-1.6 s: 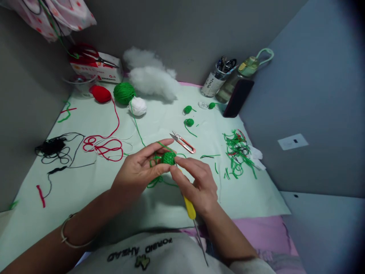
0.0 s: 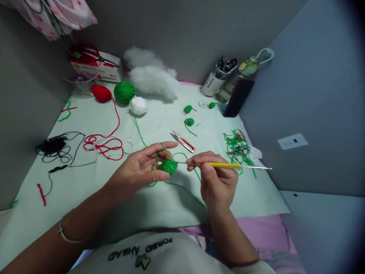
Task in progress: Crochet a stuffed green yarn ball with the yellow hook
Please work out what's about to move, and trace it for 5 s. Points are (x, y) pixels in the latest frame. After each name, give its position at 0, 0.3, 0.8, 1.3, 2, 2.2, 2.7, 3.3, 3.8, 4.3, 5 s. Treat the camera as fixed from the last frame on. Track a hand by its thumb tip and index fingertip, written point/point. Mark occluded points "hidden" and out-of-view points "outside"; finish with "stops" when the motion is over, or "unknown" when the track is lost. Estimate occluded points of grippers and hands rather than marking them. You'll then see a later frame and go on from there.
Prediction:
small green crocheted ball: (169, 167) (162, 170) (174, 167) (172, 169) (166, 167) stops
yellow-handled crochet hook: (223, 165) (222, 170) (203, 189) (213, 169) (211, 149) (211, 152) (210, 145) (211, 158) (218, 151) (217, 154) (214, 159)
left hand: (172, 174)/(177, 145) (168, 178)/(178, 156) (175, 168)/(179, 147) (179, 181)/(179, 147) (173, 175)/(180, 151) (171, 172)/(178, 151) (172, 170)/(177, 149) (173, 170)/(176, 148) (175, 173)/(175, 149) (174, 173)/(177, 152) (171, 171)/(176, 153)
right hand: (202, 162)/(194, 161) (200, 167)/(193, 166) (184, 169)/(178, 162) (189, 162)/(182, 160) (194, 154)/(185, 158) (191, 156)/(182, 159) (195, 148)/(186, 154) (188, 160)/(178, 161) (199, 153)/(190, 157) (196, 156)/(185, 159) (188, 161)/(179, 161)

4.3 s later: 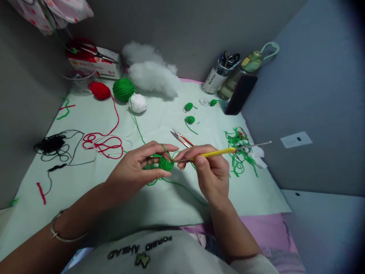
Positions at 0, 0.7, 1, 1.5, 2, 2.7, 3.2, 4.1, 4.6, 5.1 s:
small green crocheted ball: (166, 164) (165, 164) (166, 159) (169, 157) (166, 162) (174, 166) (167, 166) (168, 165) (166, 168) (169, 162)
yellow-handled crochet hook: (218, 153) (215, 159) (201, 194) (186, 197) (220, 155) (212, 164) (213, 148) (215, 149) (212, 158) (215, 159)
left hand: (173, 173)/(176, 151) (170, 171)/(176, 151) (173, 163)/(174, 144) (176, 160)/(171, 137) (170, 165)/(174, 140) (176, 167)/(181, 146) (176, 175)/(178, 147) (177, 172)/(176, 150) (173, 172)/(178, 154) (173, 164)/(174, 147)
right hand: (196, 155)/(185, 158) (188, 161)/(179, 161) (178, 170)/(169, 167) (176, 167)/(167, 165) (202, 155)/(192, 156) (190, 158)/(181, 156) (197, 150)/(186, 156) (198, 152)/(187, 157) (186, 161)/(177, 164) unknown

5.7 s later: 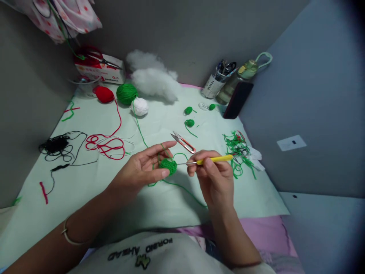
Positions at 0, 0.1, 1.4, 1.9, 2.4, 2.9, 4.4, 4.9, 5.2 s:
small green crocheted ball: (168, 167) (172, 166) (168, 164) (171, 160) (176, 166) (173, 167) (174, 167) (173, 168) (166, 169)
yellow-handled crochet hook: (218, 159) (212, 161) (215, 150) (185, 194) (198, 184) (209, 164) (196, 183) (211, 158) (215, 153)
left hand: (173, 170)/(175, 143) (177, 170)/(176, 143) (172, 170)/(175, 145) (173, 158)/(175, 144) (178, 164)/(178, 143) (178, 171)/(179, 145) (178, 165)/(176, 142) (173, 159)/(182, 147) (168, 159)/(181, 149)
right hand: (202, 158)/(192, 159) (193, 161)/(182, 159) (199, 152)/(187, 157) (176, 170)/(165, 164) (184, 164)/(175, 160) (188, 158)/(181, 156) (181, 164)/(174, 160) (194, 157)/(185, 156) (201, 151)/(192, 154)

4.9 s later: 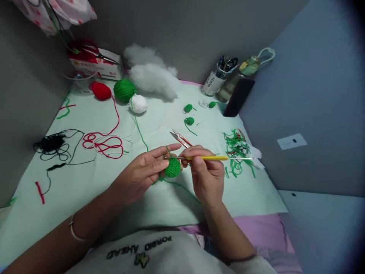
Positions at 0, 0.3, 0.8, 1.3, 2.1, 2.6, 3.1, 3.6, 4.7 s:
small green crocheted ball: (173, 167) (165, 169) (170, 166) (167, 166) (171, 165) (174, 164) (167, 164) (172, 167) (170, 166)
yellow-handled crochet hook: (213, 158) (216, 152) (213, 160) (213, 151) (208, 187) (211, 162) (224, 159) (213, 154) (224, 174)
left hand: (173, 159)/(182, 146) (168, 159)/(181, 148) (179, 176)/(179, 146) (179, 174)/(181, 149) (174, 162)/(180, 146) (180, 171)/(178, 140) (170, 169)/(180, 148) (181, 176)/(181, 145) (175, 165)/(179, 147)
right hand: (195, 157)/(186, 156) (202, 151)/(193, 154) (192, 159)/(182, 159) (197, 154)/(186, 158) (185, 169)/(176, 164) (190, 159)/(182, 157) (205, 157)/(196, 157) (197, 154)/(188, 157) (197, 166)/(190, 162)

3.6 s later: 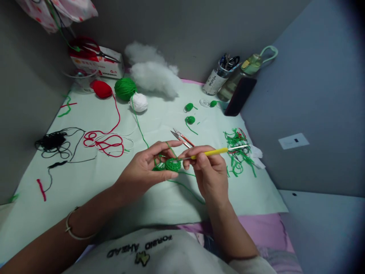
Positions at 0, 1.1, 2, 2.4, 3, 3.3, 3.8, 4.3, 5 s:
yellow-handled crochet hook: (214, 152) (225, 172) (219, 158) (222, 159) (219, 158) (217, 150) (220, 158) (190, 202) (224, 167)
left hand: (181, 174)/(181, 143) (176, 164)/(180, 145) (175, 166)/(187, 150) (172, 164)/(183, 146) (184, 176)/(183, 142) (184, 173)/(182, 142) (182, 171)/(180, 144) (181, 165)/(181, 146) (176, 173)/(176, 142)
right hand: (198, 153)/(188, 156) (198, 164)/(191, 160) (204, 159)/(194, 161) (205, 157)/(196, 158) (197, 159)/(189, 159) (203, 152)/(194, 157) (196, 160)/(186, 163) (175, 176)/(169, 171) (206, 161)/(199, 161)

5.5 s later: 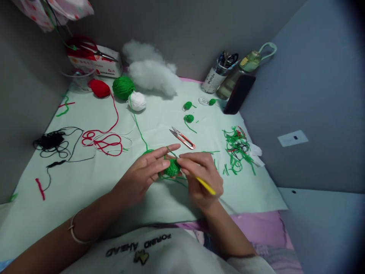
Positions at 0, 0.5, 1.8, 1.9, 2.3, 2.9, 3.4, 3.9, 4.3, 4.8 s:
small green crocheted ball: (172, 167) (175, 170) (165, 165) (168, 166) (175, 164) (165, 169) (165, 165) (171, 171) (168, 167) (165, 164)
yellow-handled crochet hook: (205, 185) (209, 167) (192, 209) (193, 211) (191, 204) (220, 159) (217, 175) (207, 166) (209, 156) (216, 159)
left hand: (174, 159)/(181, 146) (179, 175)/(183, 148) (178, 165)/(174, 141) (178, 166)/(175, 142) (180, 168)/(177, 141) (169, 163)/(178, 146) (167, 157)/(178, 149) (175, 174)/(178, 144) (178, 173)/(175, 143) (175, 170)/(173, 143)
right hand: (183, 170)/(174, 163) (188, 163)/(179, 162) (175, 175)/(163, 171) (177, 174)/(165, 169) (181, 170)/(171, 170) (203, 158)/(194, 158) (192, 165)/(183, 159) (186, 162)/(179, 159) (195, 154)/(184, 157) (197, 158)/(185, 161)

